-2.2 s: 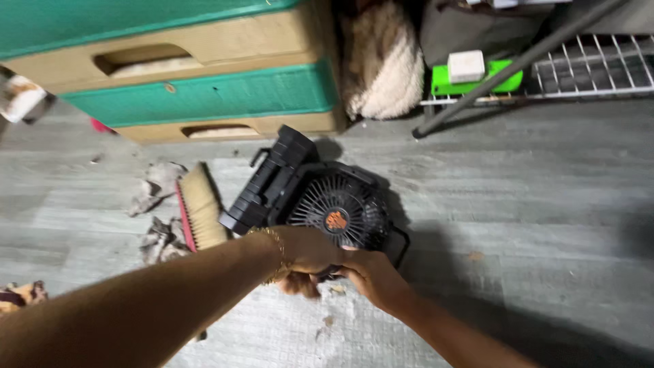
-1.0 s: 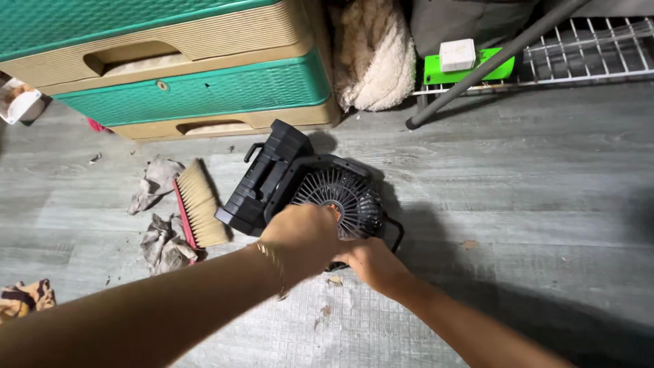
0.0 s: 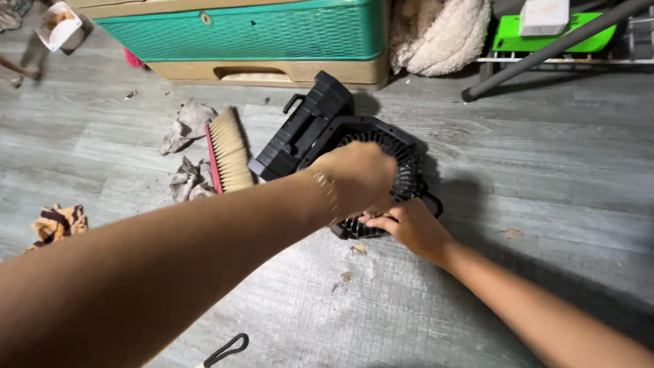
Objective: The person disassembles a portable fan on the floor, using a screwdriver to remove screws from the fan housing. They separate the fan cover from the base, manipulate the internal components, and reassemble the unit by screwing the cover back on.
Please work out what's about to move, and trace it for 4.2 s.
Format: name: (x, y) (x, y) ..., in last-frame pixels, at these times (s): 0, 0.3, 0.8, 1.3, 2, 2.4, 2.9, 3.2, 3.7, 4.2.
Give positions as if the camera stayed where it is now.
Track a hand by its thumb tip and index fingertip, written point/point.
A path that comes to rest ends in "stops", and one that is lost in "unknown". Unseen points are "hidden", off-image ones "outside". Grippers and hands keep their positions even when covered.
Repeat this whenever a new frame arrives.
blue-handled screwdriver: hidden hidden hidden hidden hidden hidden (242, 212) (223, 214) (182, 214) (167, 215)
left hand: (374, 210)/(365, 204) (372, 239)/(364, 207) (364, 217)/(361, 208) (373, 215)/(371, 206) (356, 205)/(358, 197) (294, 203)/(295, 186) (233, 232)/(238, 206) (213, 234)/(217, 207) (175, 229)/(178, 208) (160, 230)/(160, 217)
right hand: (374, 223)/(368, 216) (369, 225)/(371, 218) (372, 226)/(370, 210) (371, 224)/(373, 215) (366, 247)/(371, 188) (366, 252)/(351, 191) (359, 241)/(350, 207) (356, 251)/(328, 193) (347, 255)/(327, 195) (349, 253)/(327, 192)

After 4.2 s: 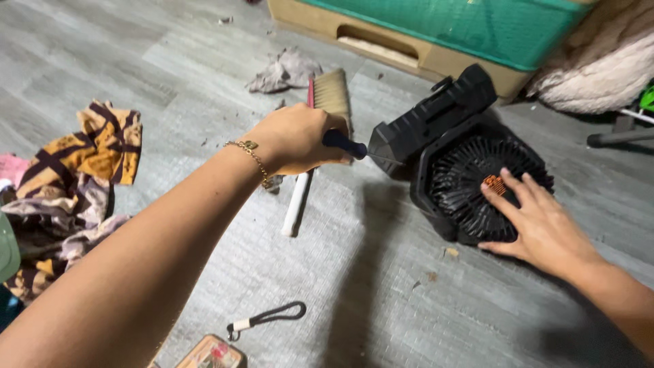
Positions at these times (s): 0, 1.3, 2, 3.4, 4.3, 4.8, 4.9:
blue-handled screwdriver: (353, 149) (312, 225) (272, 251) (357, 155) (375, 157) (357, 203) (350, 190)
phone in yellow case with strap: (213, 356) (213, 356) (120, 356) (178, 277) stops
red hand brush with white handle: (325, 107) (325, 107) (325, 107) (323, 114) (306, 102) stops
left hand: (345, 162)/(338, 149) (280, 210)/(262, 197) (171, 345)/(164, 314) (310, 203)/(298, 195) (307, 159)/(291, 155) (358, 178)/(347, 170) (350, 167)/(337, 160)
right hand: (482, 249)/(482, 183) (314, 236)/(318, 225) (279, 261)/(282, 251) (359, 169)/(364, 165) (377, 171)/(382, 167) (385, 169)/(387, 158) (384, 142)/(389, 135)

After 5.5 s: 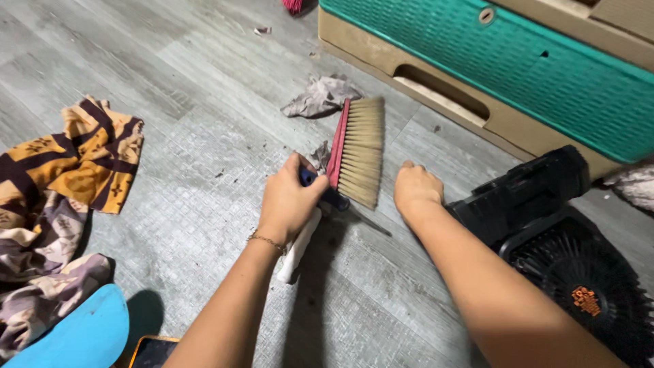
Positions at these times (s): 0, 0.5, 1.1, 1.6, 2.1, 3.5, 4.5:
blue-handled screwdriver: (335, 199) (326, 191) (365, 215) (462, 322) (463, 339) (448, 272) (449, 210)
left hand: (326, 176)/(308, 174) (313, 173)/(298, 172) (333, 211)/(341, 197) (435, 325)/(443, 306) (436, 346)/(441, 324) (418, 278)/(423, 256) (434, 204)/(417, 187)
right hand: (405, 179)/(409, 171) (406, 181)/(408, 175) (499, 218)/(485, 207) (571, 302)/(564, 293) (559, 316)/(556, 312) (580, 268)/(560, 244) (539, 242)/(522, 220)

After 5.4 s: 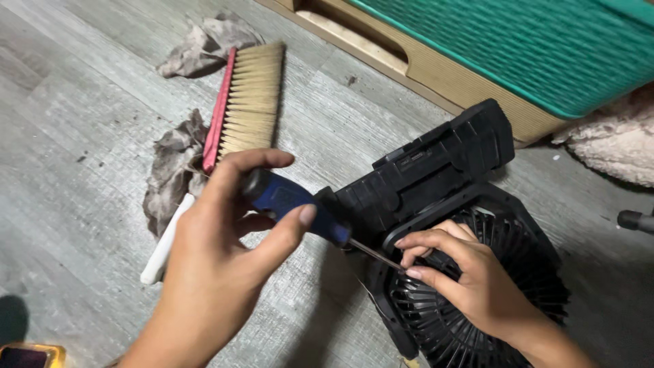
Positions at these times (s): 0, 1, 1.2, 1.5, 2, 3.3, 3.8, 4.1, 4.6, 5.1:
blue-handled screwdriver: (322, 224) (332, 193) (342, 174) (367, 183) (386, 214) (524, 297) (521, 306) (521, 312) (481, 311) (454, 299)
left hand: (309, 217)/(287, 163) (320, 170)/(295, 123) (328, 145)/(302, 101) (372, 159)/(343, 104) (403, 195)/(366, 133) (525, 331)/(545, 254) (528, 334)/(530, 276) (529, 340)/(522, 286) (511, 348)/(473, 278) (482, 335)/(439, 280)
right hand: (411, 275)/(404, 246) (425, 255)/(416, 223) (424, 253)/(418, 221) (416, 274)/(408, 243) (422, 277)/(418, 248) (476, 272)/(478, 251) (456, 286)/(461, 256) (424, 287)/(443, 242) (454, 252)/(447, 246) (518, 225)/(508, 229)

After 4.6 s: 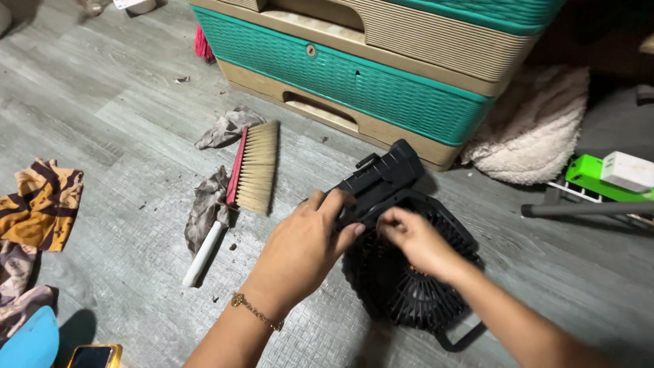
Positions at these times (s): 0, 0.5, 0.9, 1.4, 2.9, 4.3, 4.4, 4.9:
left hand: (360, 230)/(344, 206) (354, 232)/(335, 213) (351, 230)/(334, 210) (363, 233)/(345, 212) (371, 245)/(368, 241) (353, 254)/(366, 238) (356, 250)/(355, 236) (354, 262)/(350, 248)
right hand: (381, 230)/(378, 229) (386, 194)/(385, 197) (444, 275)/(434, 276) (467, 62)/(474, 47) (365, 261)/(364, 250) (369, 249)/(365, 250) (371, 253)/(367, 234) (356, 255)/(356, 231)

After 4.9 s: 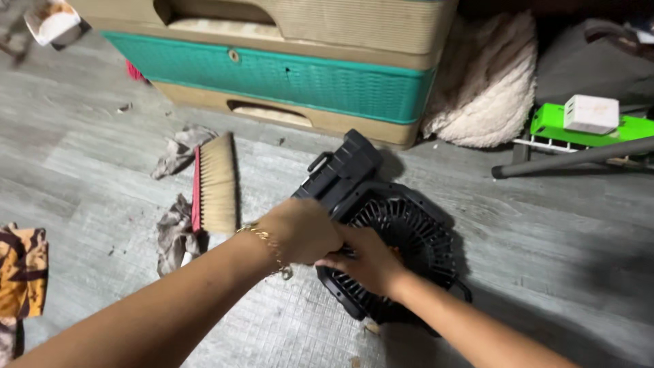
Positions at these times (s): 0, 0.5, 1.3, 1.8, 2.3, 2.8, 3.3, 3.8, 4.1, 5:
left hand: (319, 274)/(315, 258) (345, 258)/(311, 249) (332, 270)/(326, 260) (356, 251)/(340, 261) (342, 279)/(341, 272) (344, 265)/(346, 253) (350, 261)/(341, 263) (334, 275)/(331, 274) (357, 256)/(340, 254) (363, 255)/(336, 240)
right hand: (324, 262)/(321, 236) (322, 260)/(319, 247) (327, 265)/(322, 244) (335, 262)/(333, 249) (349, 265)/(343, 264) (346, 267)/(335, 252) (341, 266)/(341, 253) (350, 264)/(341, 247) (350, 255)/(345, 257) (343, 261)/(340, 258)

